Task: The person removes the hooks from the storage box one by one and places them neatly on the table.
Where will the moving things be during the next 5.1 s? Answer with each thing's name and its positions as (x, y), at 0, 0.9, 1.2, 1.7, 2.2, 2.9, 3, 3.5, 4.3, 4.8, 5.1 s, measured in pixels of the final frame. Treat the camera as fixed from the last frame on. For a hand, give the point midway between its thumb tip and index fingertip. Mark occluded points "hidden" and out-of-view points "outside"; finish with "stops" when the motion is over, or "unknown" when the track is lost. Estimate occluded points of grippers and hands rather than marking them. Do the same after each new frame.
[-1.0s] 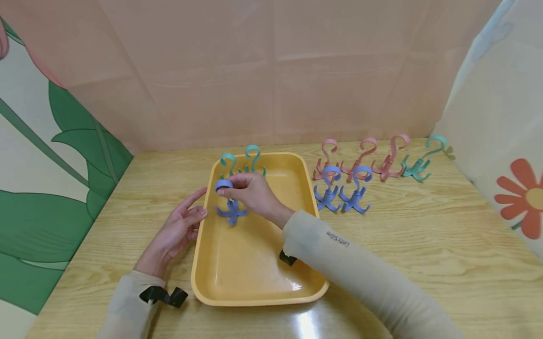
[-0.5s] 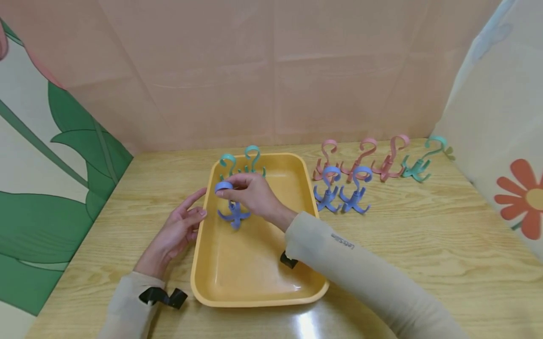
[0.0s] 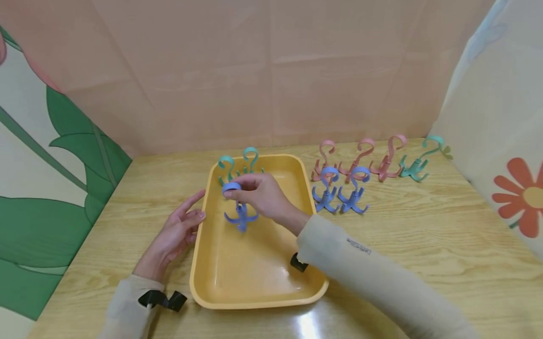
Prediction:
blue plastic four-prong hook: (239, 209) (257, 206) (265, 205) (292, 199) (332, 199) (391, 205) (396, 204) (404, 199) (390, 190) (386, 191) (386, 191)
right hand: (235, 193) (256, 187) (266, 186) (298, 178) (347, 176) (413, 183) (419, 182) (426, 178) (408, 170) (406, 175) (405, 177)

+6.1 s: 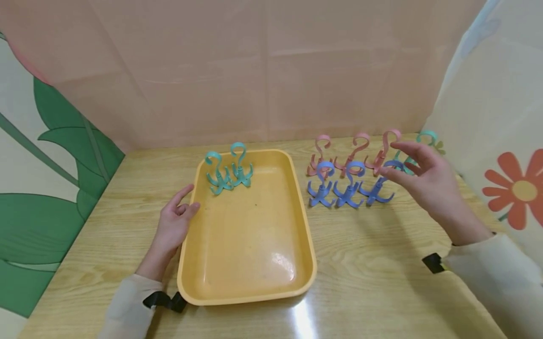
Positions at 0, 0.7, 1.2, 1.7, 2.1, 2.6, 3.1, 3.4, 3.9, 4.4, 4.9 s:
right hand: (396, 156) (314, 149) (271, 149) (257, 143) (250, 144) (242, 144) (239, 149) (239, 152) (239, 155) (240, 155) (246, 153)

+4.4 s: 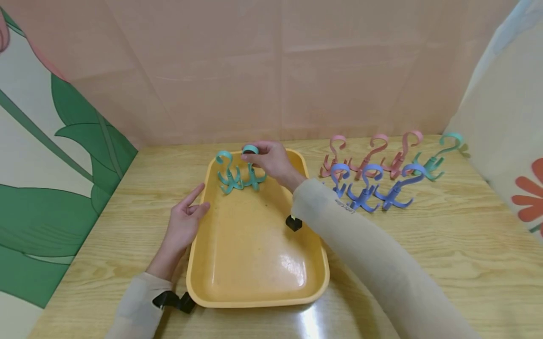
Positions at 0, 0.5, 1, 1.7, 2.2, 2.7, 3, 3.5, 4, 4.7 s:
teal plastic four-prong hook: (252, 171) (257, 172) (261, 172) (270, 176) (299, 181) (338, 190) (366, 194) (406, 198) (440, 202) (453, 201)
right hand: (251, 154) (257, 153) (262, 152) (271, 157) (304, 159) (349, 170) (381, 175) (430, 176) (467, 180) (482, 180)

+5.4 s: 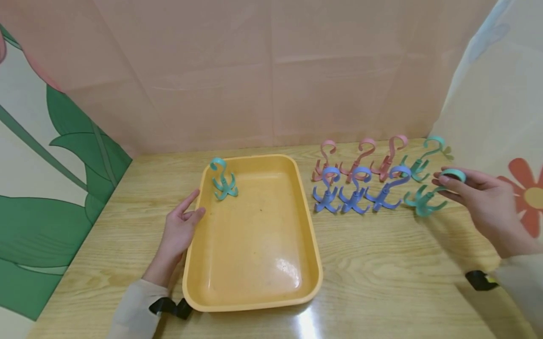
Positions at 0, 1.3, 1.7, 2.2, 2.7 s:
teal plastic four-prong hook: (429, 195) (420, 190) stops
right hand: (453, 176) (439, 173) (440, 175) (459, 164) (435, 155)

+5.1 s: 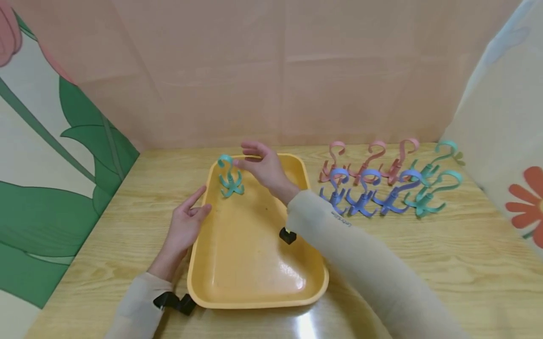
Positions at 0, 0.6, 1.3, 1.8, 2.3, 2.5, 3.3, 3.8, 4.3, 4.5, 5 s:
teal plastic four-prong hook: (230, 178) (230, 178) (229, 178) (231, 179) (234, 179) (241, 180) (292, 194) (330, 204) (382, 216) (404, 219) (454, 218)
right hand: (246, 153) (233, 156) (224, 164) (227, 162) (229, 163) (236, 163) (294, 172) (340, 184) (401, 195) (427, 198) (482, 197)

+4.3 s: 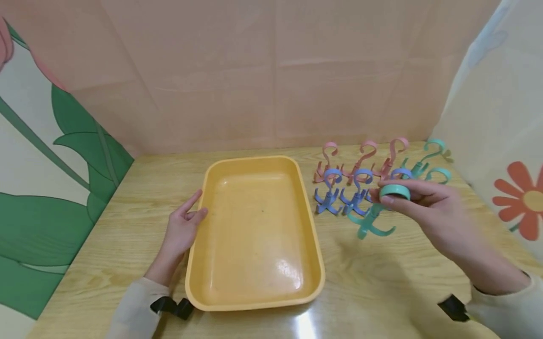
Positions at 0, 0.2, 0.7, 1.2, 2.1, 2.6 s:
teal plastic four-prong hook: (374, 213) (396, 216) (443, 213) (469, 214) (459, 198) (460, 198)
right hand: (392, 192) (416, 195) (468, 192) (496, 188) (481, 178) (482, 181)

